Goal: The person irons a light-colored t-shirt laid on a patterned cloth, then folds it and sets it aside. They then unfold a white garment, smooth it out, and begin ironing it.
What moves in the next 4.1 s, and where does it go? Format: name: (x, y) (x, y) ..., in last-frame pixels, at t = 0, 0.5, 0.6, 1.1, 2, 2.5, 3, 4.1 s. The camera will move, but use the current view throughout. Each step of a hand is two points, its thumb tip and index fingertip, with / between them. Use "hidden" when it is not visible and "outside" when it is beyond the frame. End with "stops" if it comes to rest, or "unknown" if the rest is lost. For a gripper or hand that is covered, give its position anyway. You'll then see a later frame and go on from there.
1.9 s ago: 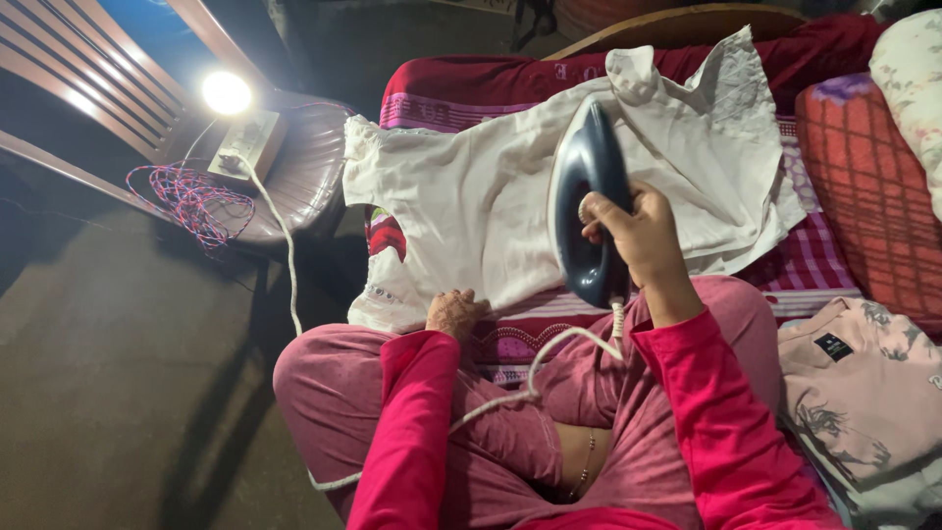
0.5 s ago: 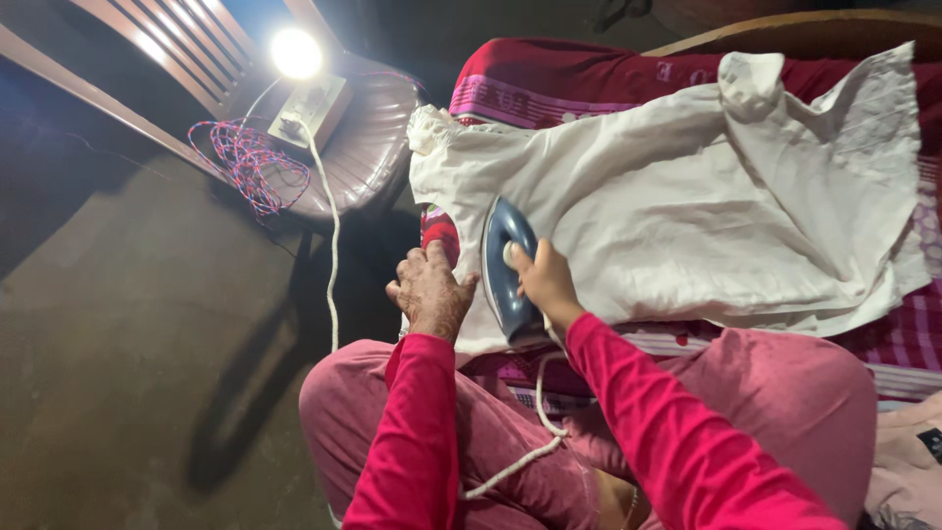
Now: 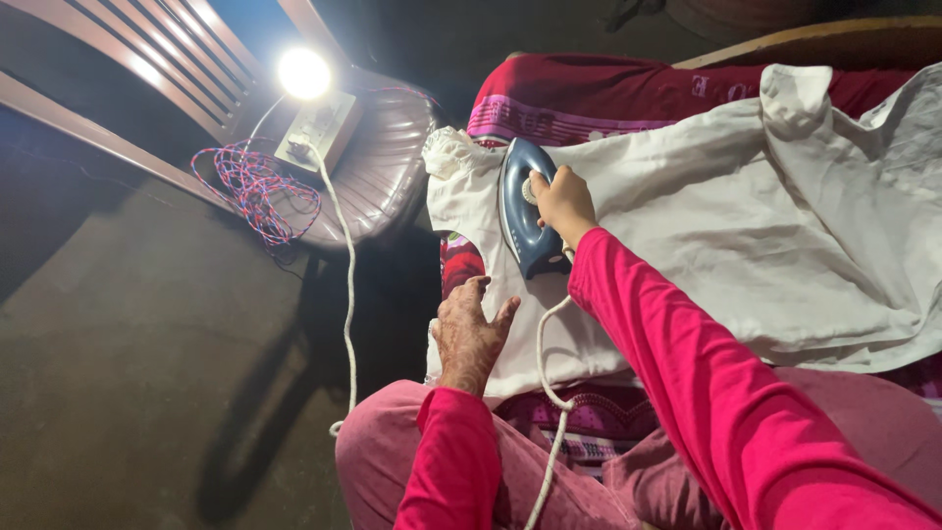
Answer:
dark blue electric iron: (531, 206) (550, 310) (557, 338) (549, 249) (617, 306) (612, 291) (605, 191) (640, 323)
left hand: (516, 304)/(484, 281) (510, 295)/(477, 277) (514, 302)/(481, 281) (535, 321)/(499, 291) (529, 320)/(503, 291) (531, 328)/(506, 293) (537, 322)/(512, 286) (531, 330)/(508, 297)
right hand: (532, 172)/(549, 189) (548, 289)/(567, 293) (552, 318)/(573, 321) (551, 220)/(567, 238) (612, 287)/(637, 290) (613, 262)/(628, 281) (608, 154)/(622, 175) (648, 295)/(659, 316)

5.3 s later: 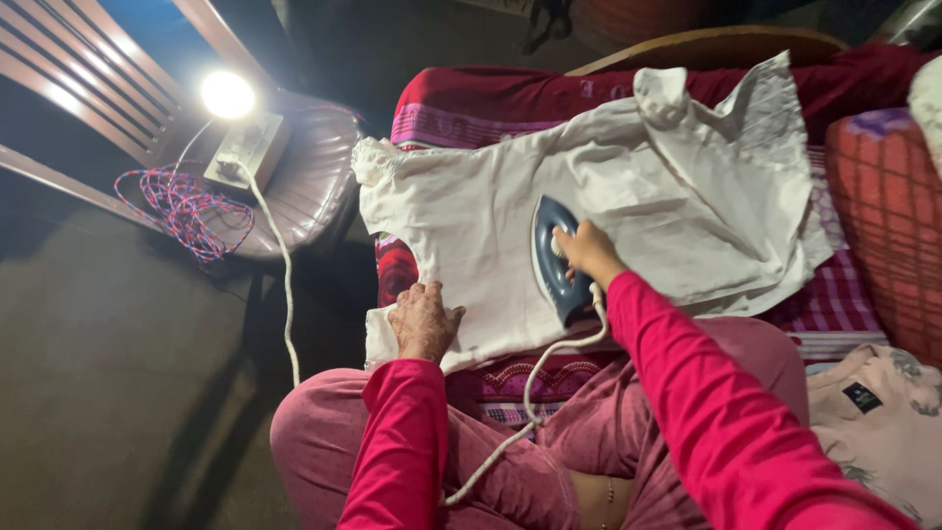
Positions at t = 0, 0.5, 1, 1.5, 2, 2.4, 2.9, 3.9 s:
dark blue electric iron: (558, 258) (556, 310) (525, 246) (516, 249) (528, 323) (472, 279) (444, 208) (507, 295)
left hand: (463, 312)/(438, 286) (463, 314)/(439, 286) (468, 312)/(446, 283) (469, 313)/(445, 285) (464, 311)/(438, 286) (453, 293)/(443, 277) (453, 284)/(442, 266) (459, 304)/(442, 287)
right hand: (555, 228)/(576, 244) (550, 290)/(568, 296) (518, 216)/(539, 232) (506, 220)/(528, 235) (512, 302)/(529, 309) (461, 252)/(479, 262) (432, 175)/(455, 192) (502, 272)/(520, 281)

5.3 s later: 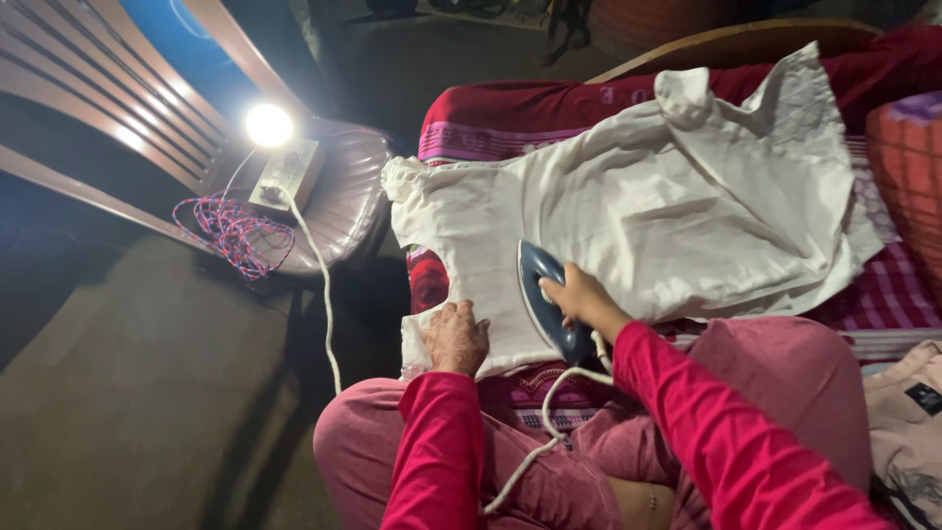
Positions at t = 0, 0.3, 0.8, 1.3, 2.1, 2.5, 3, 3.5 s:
dark blue electric iron: (551, 300) (574, 304) (558, 257) (559, 257) (574, 306) (574, 300) (563, 296) (584, 318)
white lace-trimmed garment: (630, 218) (630, 218) (630, 218) (630, 218) (634, 222) (594, 222) (600, 237) (595, 263)
left hand: (487, 324)/(469, 304) (490, 327)/(468, 301) (498, 325)/(476, 296) (496, 327)/(473, 301) (422, 304)/(415, 301) (329, 312)/(304, 305) (410, 252)/(394, 242) (410, 211)/(395, 204)
right hand: (543, 279)/(560, 278) (571, 280)/(585, 293) (554, 228)/(570, 244) (549, 228)/(568, 239) (573, 289)/(588, 293) (573, 286)/(586, 292) (563, 290)/(573, 294) (584, 317)/(591, 317)

